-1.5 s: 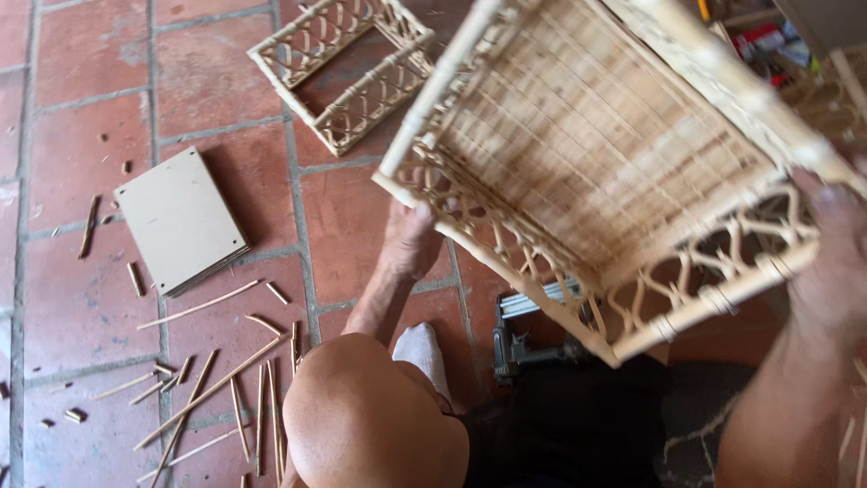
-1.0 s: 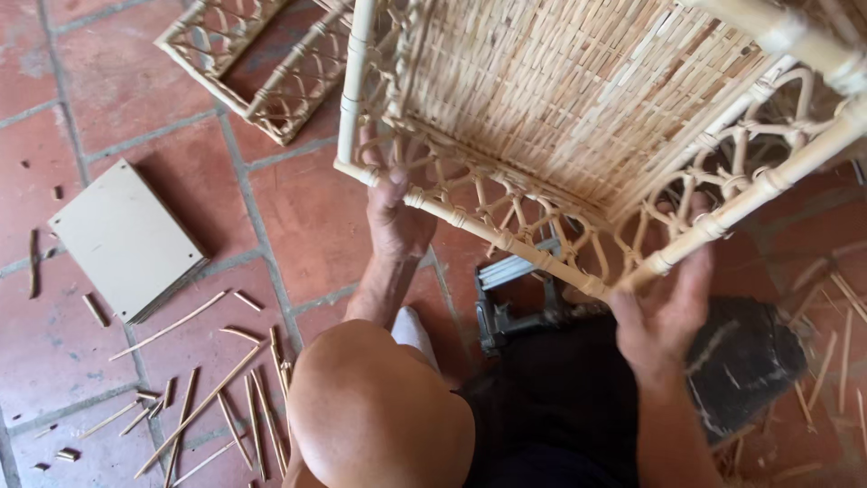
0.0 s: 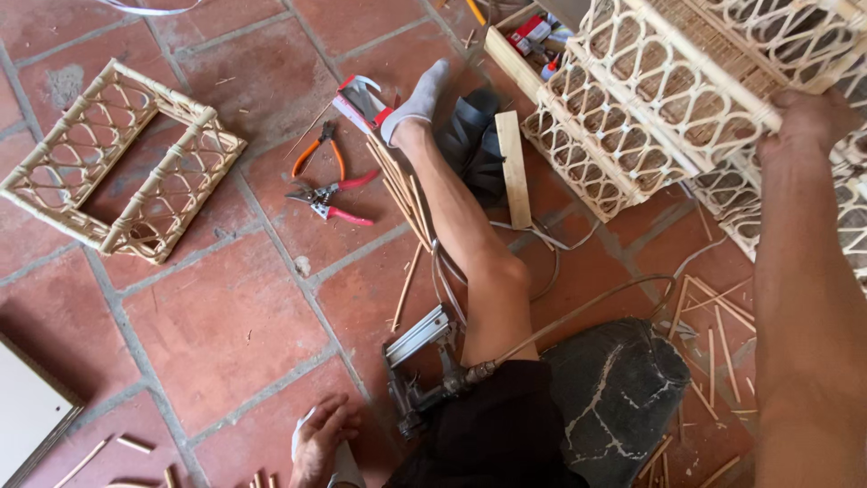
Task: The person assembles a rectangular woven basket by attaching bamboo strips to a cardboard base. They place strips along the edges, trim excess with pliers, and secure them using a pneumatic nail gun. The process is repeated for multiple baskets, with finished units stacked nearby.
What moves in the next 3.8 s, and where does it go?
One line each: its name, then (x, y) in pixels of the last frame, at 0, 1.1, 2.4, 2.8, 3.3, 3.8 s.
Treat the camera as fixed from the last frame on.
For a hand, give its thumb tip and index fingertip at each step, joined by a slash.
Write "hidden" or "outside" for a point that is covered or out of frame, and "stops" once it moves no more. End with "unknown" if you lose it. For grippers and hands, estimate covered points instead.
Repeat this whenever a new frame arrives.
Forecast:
woven rattan basket with matted bottom: (691, 75) (662, 70) hidden hidden hidden hidden
rectangular rattan basket frame: (125, 160) (125, 160) (130, 185) (218, 267) (193, 331) (193, 331)
left hand: (341, 408)/(343, 394) (341, 403)/(346, 392) (305, 406)/(310, 402) (134, 407)/(147, 377) (1, 429)/outside (1, 436)/outside
right hand: (783, 95)/(841, 87) (762, 56)/(791, 26) (134, 212)/(136, 201) (194, 233)/(193, 232) (156, 247)/(141, 244) (15, 419)/(16, 380)

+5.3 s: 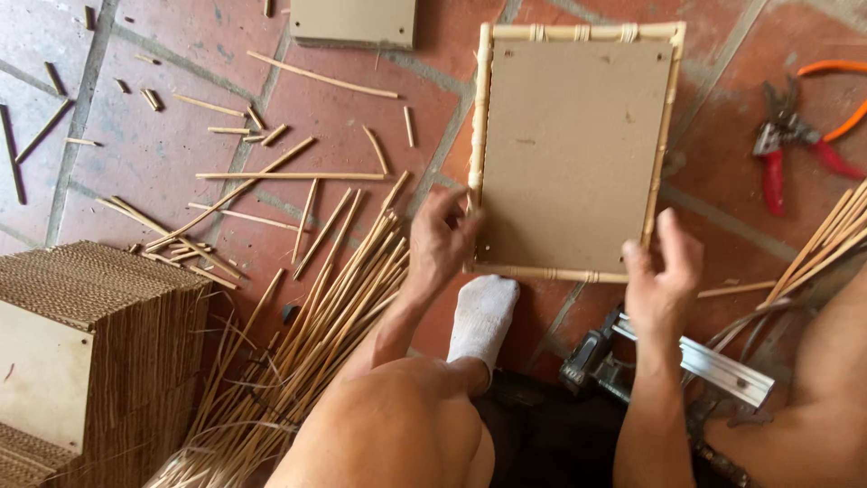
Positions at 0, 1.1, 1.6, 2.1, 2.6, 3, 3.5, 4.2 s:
rectangular rattan basket frame: (576, 153) (548, 179) stops
rectangular cardboard base: (574, 156) (548, 179) (554, 172) (550, 172) (556, 178) (552, 192) (564, 193) (558, 185)
left hand: (480, 215)/(468, 189) (465, 229)/(446, 158) (565, 209)/(541, 147) (559, 207)/(538, 150) (559, 209)/(544, 158) (529, 205)/(551, 173) (523, 197)/(549, 163) (529, 212)/(541, 176)
right hand: (634, 240)/(662, 213) (612, 251)/(628, 234) (633, 202)/(644, 207) (489, 49)/(502, 89) (462, 27)/(474, 75) (515, 181)/(513, 207) (453, 298)/(479, 306) (459, 78)/(485, 115)

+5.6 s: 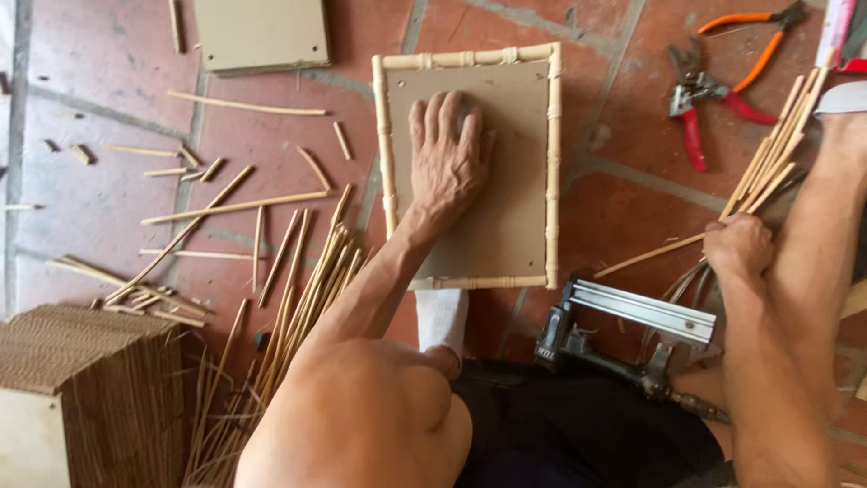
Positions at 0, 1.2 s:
thin bamboo strip: (761, 198) (652, 19)
left hand: (488, 133)/(473, 110) (428, 161)/(453, 118)
right hand: (703, 208)/(715, 210) (683, 92)/(684, 70)

